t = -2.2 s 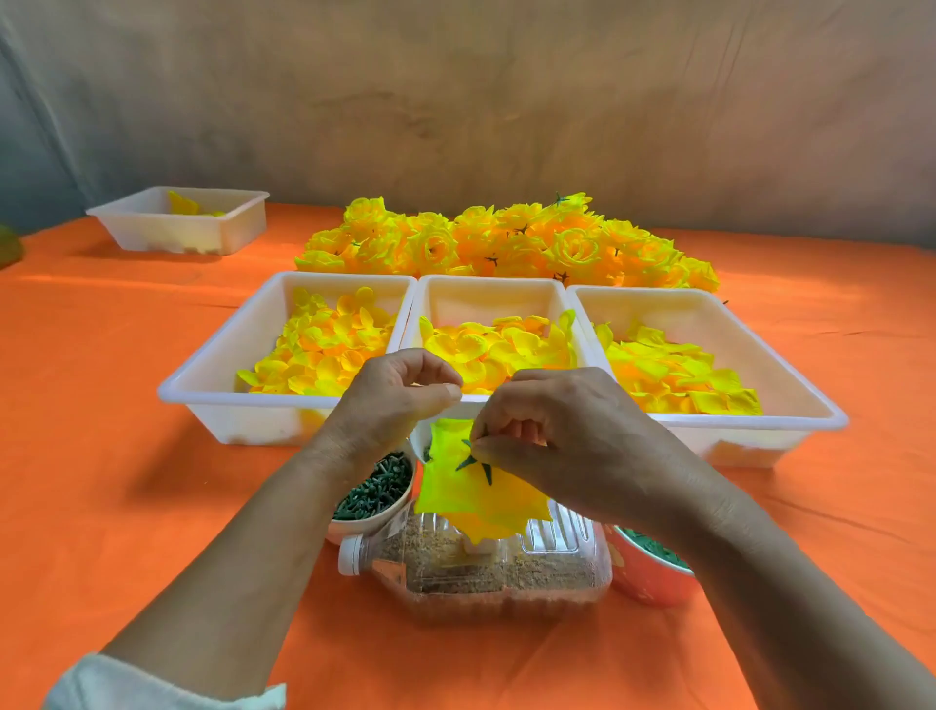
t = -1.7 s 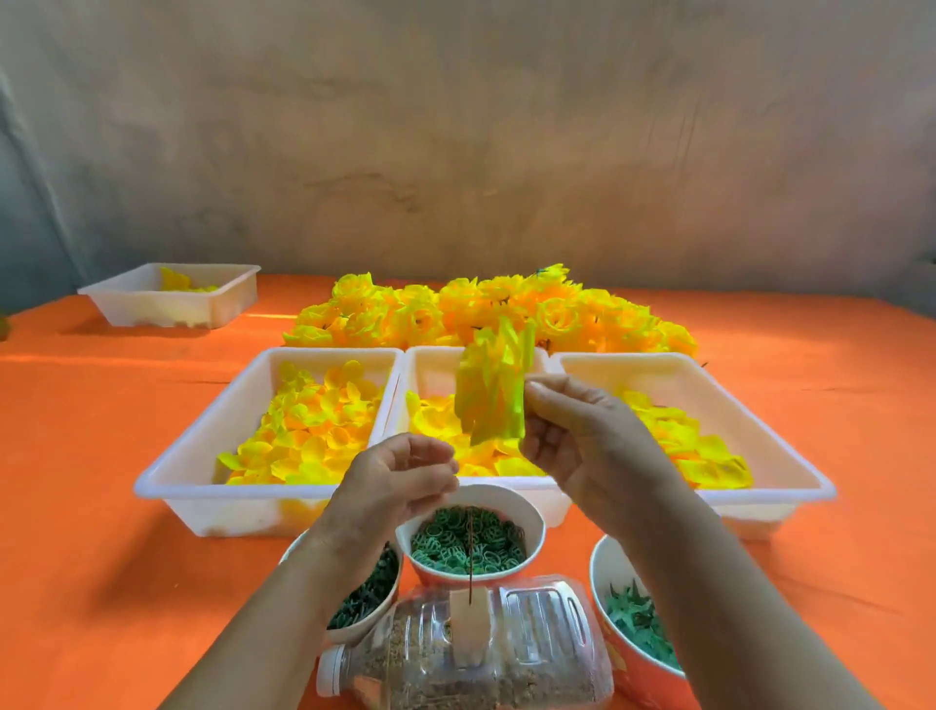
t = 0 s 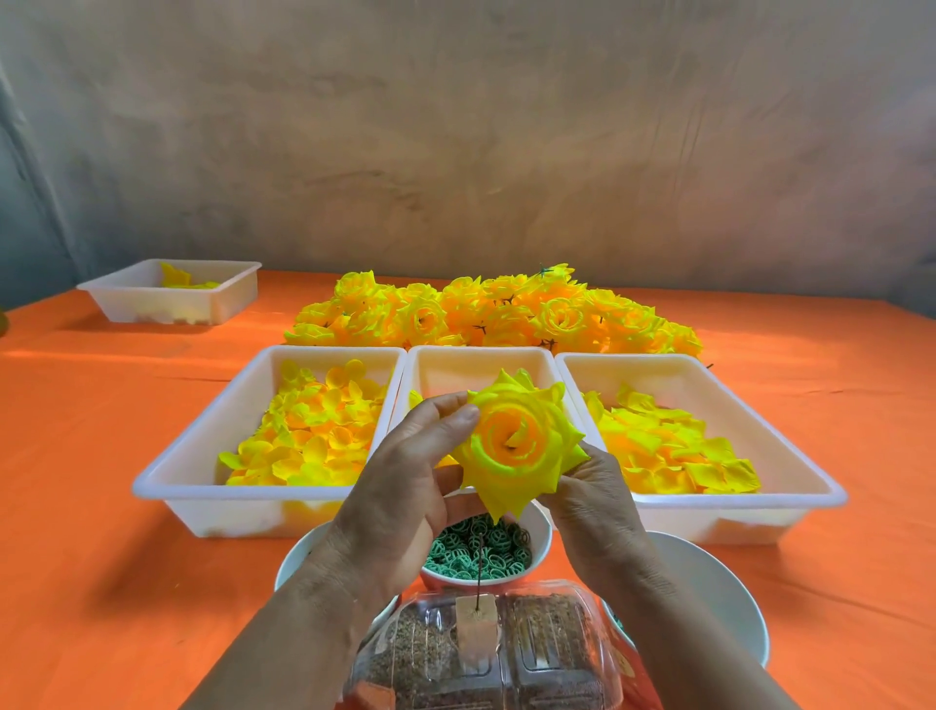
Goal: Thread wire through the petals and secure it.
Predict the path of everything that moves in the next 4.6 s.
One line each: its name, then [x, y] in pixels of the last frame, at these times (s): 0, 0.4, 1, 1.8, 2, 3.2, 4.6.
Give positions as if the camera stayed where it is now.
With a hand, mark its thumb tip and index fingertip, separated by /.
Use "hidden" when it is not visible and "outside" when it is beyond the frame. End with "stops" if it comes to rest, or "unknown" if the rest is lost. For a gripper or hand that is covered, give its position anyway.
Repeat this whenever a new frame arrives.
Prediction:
yellow artificial rose: [515, 439] [511, 424] [556, 400] [520, 427] [522, 434] [556, 459] [563, 453]
left hand: [497, 421]/[498, 401] [464, 414]/[494, 409] [473, 433]/[505, 430] [457, 415]/[480, 426] [483, 463]/[483, 427] [526, 441]/[503, 444] [510, 464]/[509, 467]

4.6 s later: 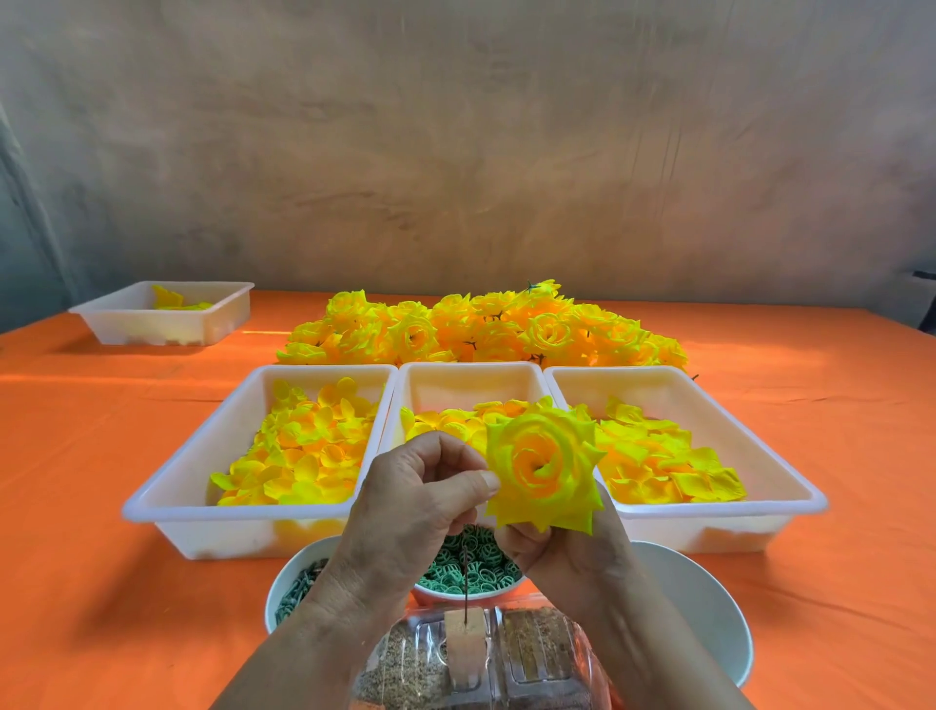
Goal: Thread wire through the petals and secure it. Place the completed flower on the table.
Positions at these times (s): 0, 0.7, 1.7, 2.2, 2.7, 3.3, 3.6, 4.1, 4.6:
yellow artificial rose: [541, 466] [532, 472] [428, 331] [456, 300] [415, 294] [424, 302] stops
left hand: [493, 478]/[491, 480] [458, 455]/[459, 464] [373, 445]/[374, 446] [397, 434]/[373, 393] [393, 445]/[378, 405] [395, 448]/[372, 417] [377, 422]/[362, 409] [308, 505]/[315, 508] [311, 579]/[340, 569]
right hand: [530, 451]/[532, 482] [525, 452]/[520, 477] [441, 344]/[432, 351] [468, 319]/[457, 314] [434, 301]/[427, 302] [483, 398]/[473, 403] [523, 454]/[511, 459] [466, 541]/[454, 551] [461, 559]/[445, 572]

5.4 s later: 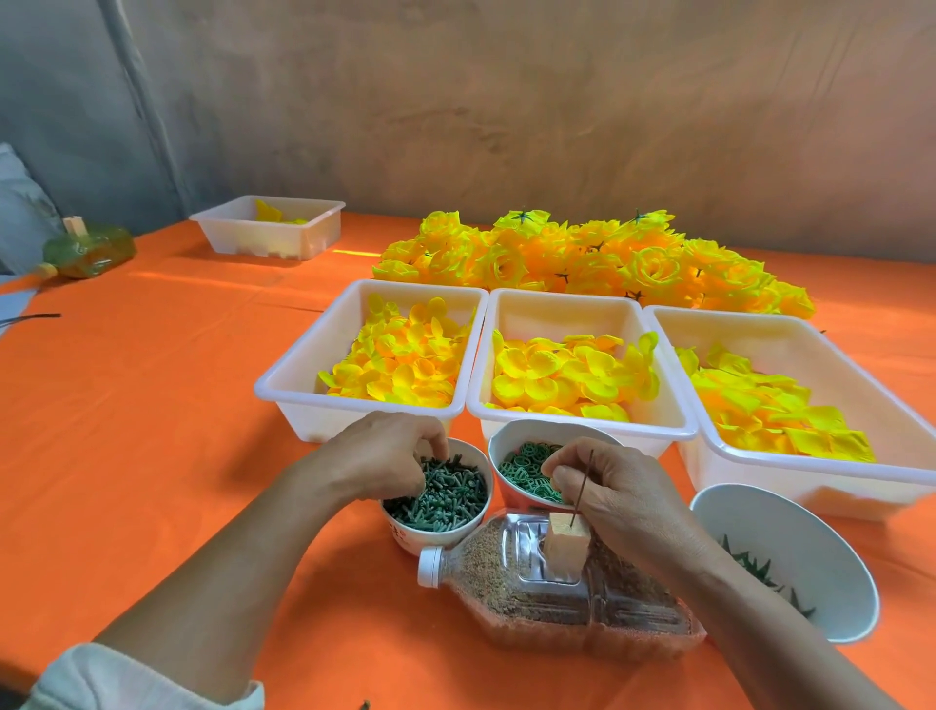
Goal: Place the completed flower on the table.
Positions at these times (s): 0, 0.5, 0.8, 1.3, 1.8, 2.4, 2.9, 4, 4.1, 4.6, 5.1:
small green plastic peg: hidden hidden hidden [521, 427] [547, 425] [584, 423] [588, 434] [572, 491] [569, 505] [570, 515] [567, 519]
left hand: [414, 482]/[446, 463] [446, 500]/[445, 499] [461, 491]/[436, 485] [543, 396]/[529, 421] [600, 373]/[567, 406] [579, 375]/[583, 428] [590, 388]/[583, 426] [563, 473]/[587, 458] [554, 480]/[585, 468] [542, 492]/[573, 479] [535, 494]/[568, 480]
right hand: [557, 470]/[544, 482] [561, 467]/[545, 477] [584, 439]/[566, 438] [582, 439]/[567, 438] [574, 412]/[578, 433] [609, 441]/[577, 440] [602, 445]/[573, 442] [574, 504]/[565, 500] [571, 520]/[560, 510] [577, 519]/[578, 523] [581, 540]/[580, 522]

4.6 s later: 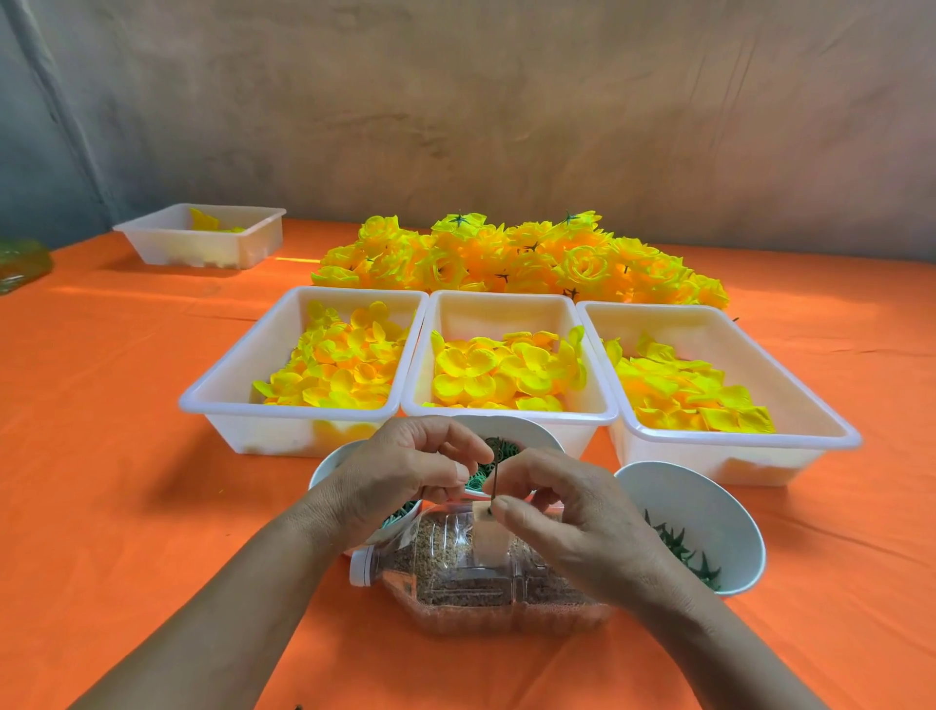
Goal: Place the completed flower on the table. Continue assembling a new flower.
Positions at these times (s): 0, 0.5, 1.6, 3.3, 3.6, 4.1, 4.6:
yellow fabric petal piece: hidden hidden hidden hidden hidden [369, 309] [354, 287]
left hand: [463, 480]/[491, 466] [457, 483]/[487, 467] [405, 401]/[423, 391] [353, 333]/[346, 321] [352, 332]/[363, 320] [366, 325]/[359, 312] [371, 291]/[367, 288]
right hand: [493, 503]/[492, 506] [499, 522]/[495, 504] [537, 461]/[515, 455] [529, 367]/[539, 387] [533, 369]/[548, 389] [536, 369]/[553, 391] [540, 369]/[556, 391]

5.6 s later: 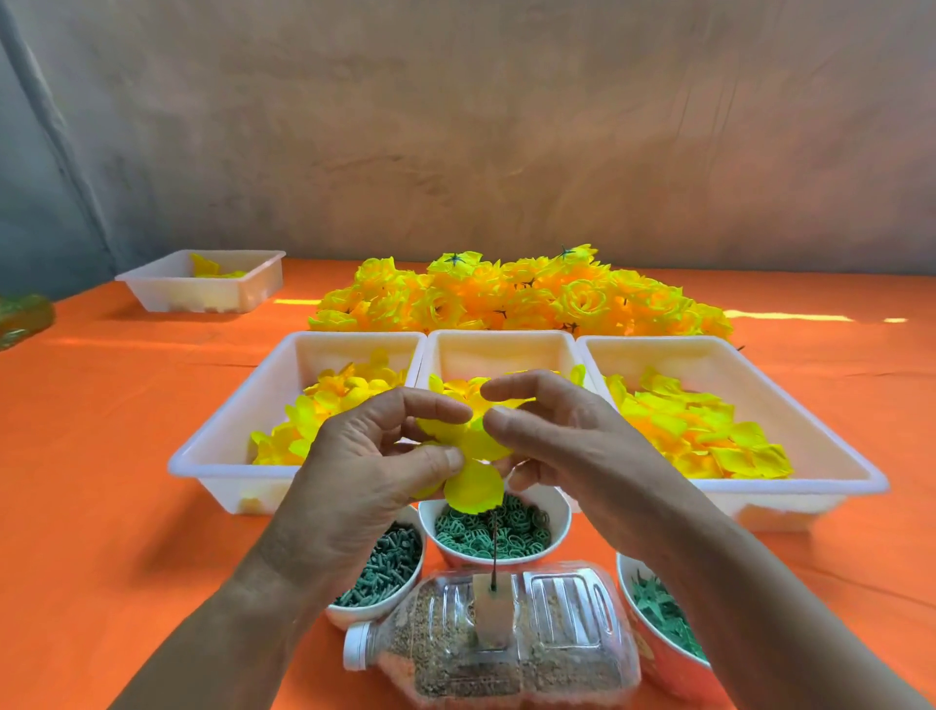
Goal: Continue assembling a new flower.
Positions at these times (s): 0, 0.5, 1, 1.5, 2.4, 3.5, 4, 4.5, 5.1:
yellow fabric petal piece: [471, 457] [494, 524] [498, 523] [501, 522] [498, 525] [497, 524] [496, 531] [497, 585] [496, 596]
left hand: [462, 460]/[473, 417] [496, 541]/[518, 474] [505, 539]/[522, 478] [503, 540]/[523, 481] [502, 548]/[520, 485] [495, 549]/[515, 485] [492, 552]/[514, 492] [502, 603]/[516, 552] [500, 614]/[504, 563]
right hand: [480, 418]/[472, 398] [503, 500]/[501, 468] [516, 497]/[511, 477] [521, 500]/[515, 474] [520, 502]/[517, 479] [513, 504]/[517, 485] [512, 511]/[517, 491] [514, 555]/[507, 544] [510, 569]/[510, 564]

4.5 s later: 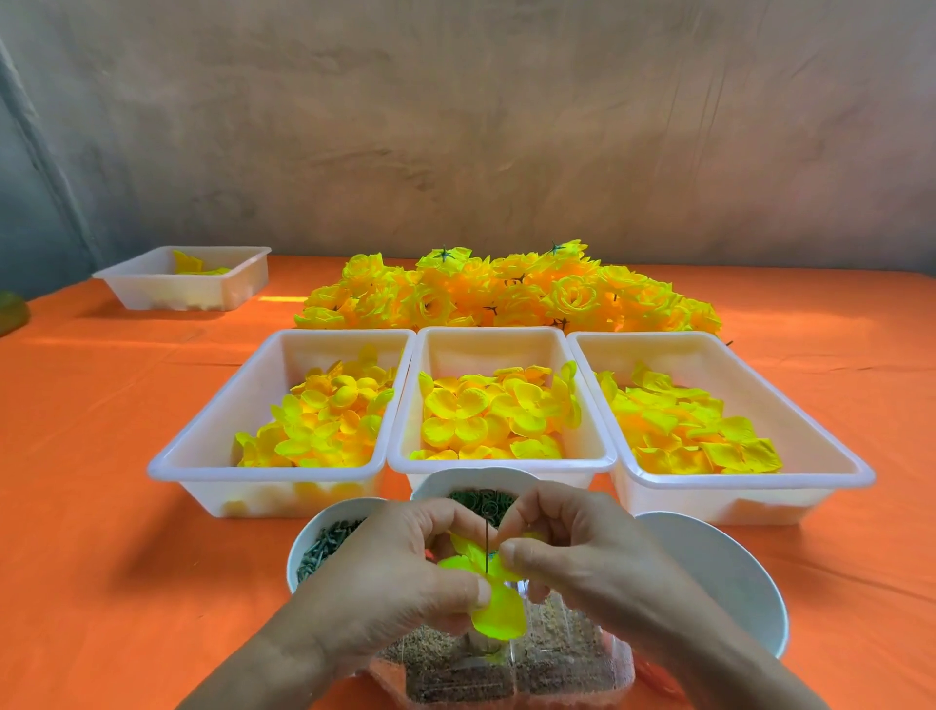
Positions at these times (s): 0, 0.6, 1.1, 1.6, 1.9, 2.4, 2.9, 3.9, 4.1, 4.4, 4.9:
small green plastic peg: [486, 585] [486, 585] [486, 585] [486, 585] [486, 585] [486, 585] [482, 581] [479, 488] [482, 485] [500, 488] hidden
yellow fabric petal piece: [488, 586] [488, 596] [500, 614] [498, 611] [496, 608] [487, 605] [488, 599] [475, 502] [476, 501] [489, 496] [480, 463]
left hand: [494, 604]/[508, 552] [492, 615]/[496, 563] [513, 594]/[512, 580] [514, 603]/[507, 582] [495, 619]/[499, 542] [448, 650]/[473, 552] [477, 641]/[483, 561] [468, 461]/[480, 438] [437, 458]/[467, 451] [474, 548]/[485, 516] [490, 468]/[496, 439]
right hand: [505, 555]/[498, 543] [502, 568]/[501, 564] [517, 528]/[504, 529] [509, 538]/[498, 545] [520, 526]/[510, 536] [475, 592]/[471, 554] [479, 601]/[468, 542] [499, 511]/[489, 481] [499, 510]/[489, 477] [509, 506]/[503, 471] [488, 486]/[485, 431]

